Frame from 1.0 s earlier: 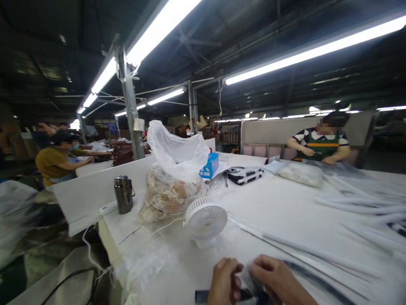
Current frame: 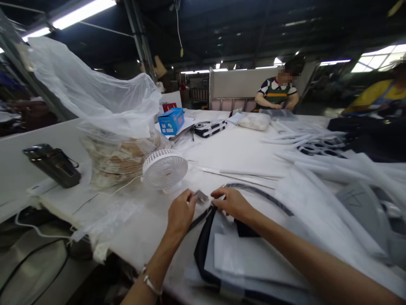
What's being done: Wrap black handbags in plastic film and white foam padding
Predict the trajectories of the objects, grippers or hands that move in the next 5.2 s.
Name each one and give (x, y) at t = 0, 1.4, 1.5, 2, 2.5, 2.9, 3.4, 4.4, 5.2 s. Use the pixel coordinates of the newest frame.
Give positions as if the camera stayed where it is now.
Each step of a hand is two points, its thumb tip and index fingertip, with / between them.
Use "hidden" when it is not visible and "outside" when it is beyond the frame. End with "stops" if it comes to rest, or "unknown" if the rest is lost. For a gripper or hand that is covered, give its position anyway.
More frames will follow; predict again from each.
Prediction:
black handbag wrapped in film and foam: (247, 250) (260, 260) (256, 255) (251, 256) (259, 258) (260, 259) (273, 262) (279, 271) (274, 257)
left hand: (197, 196)/(195, 201) outside/(273, 247) outside/(284, 251) outside/(298, 270) (216, 201)/(209, 200) (229, 207)/(220, 211) (228, 255)/(219, 216) (225, 256)/(220, 219) (210, 258)/(208, 203)
right hand: (216, 202)/(210, 197) (310, 257)/(294, 232) (301, 256)/(290, 234) (304, 263)/(293, 249) (322, 232)/(320, 236) (313, 245)/(303, 238) (361, 294)/(340, 240) (363, 285)/(332, 246) (351, 286)/(320, 239)

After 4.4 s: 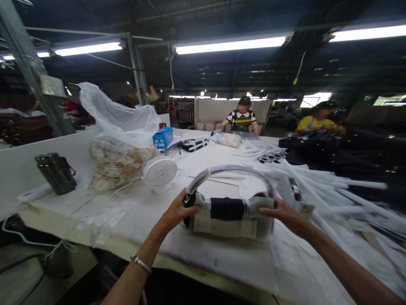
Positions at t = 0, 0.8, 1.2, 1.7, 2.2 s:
black handbag wrapped in film and foam: (227, 214) (228, 213) (226, 208) (218, 199) (222, 182)
left hand: (199, 207)/(197, 193) (191, 213)/(191, 189) (196, 209)/(196, 202) (194, 196)/(195, 198) (200, 182)/(203, 186)
right hand: (259, 210)/(254, 201) (262, 218)/(255, 205) (257, 210)/(256, 204) unknown

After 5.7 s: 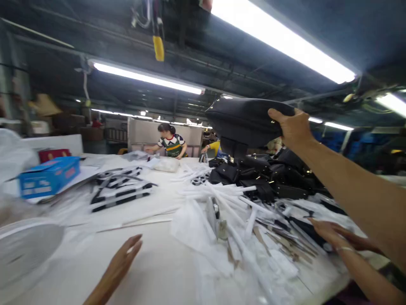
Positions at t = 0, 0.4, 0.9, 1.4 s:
black handbag with gold clasp: (251, 123) (140, 240) outside outside
left hand: (146, 237)/(145, 236) (67, 266)/(108, 265) outside outside/(61, 287)
right hand: (269, 110)/(272, 108) (166, 223)/(175, 214) outside (166, 283)/(171, 246)

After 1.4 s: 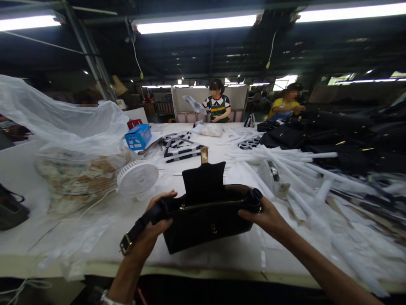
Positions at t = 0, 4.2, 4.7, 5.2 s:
black handbag with gold clasp: (206, 219) hidden hidden (201, 212)
right hand: (239, 215)/(237, 191) (257, 180)/(254, 172) (258, 200)/(255, 193) (265, 204)/(265, 202)

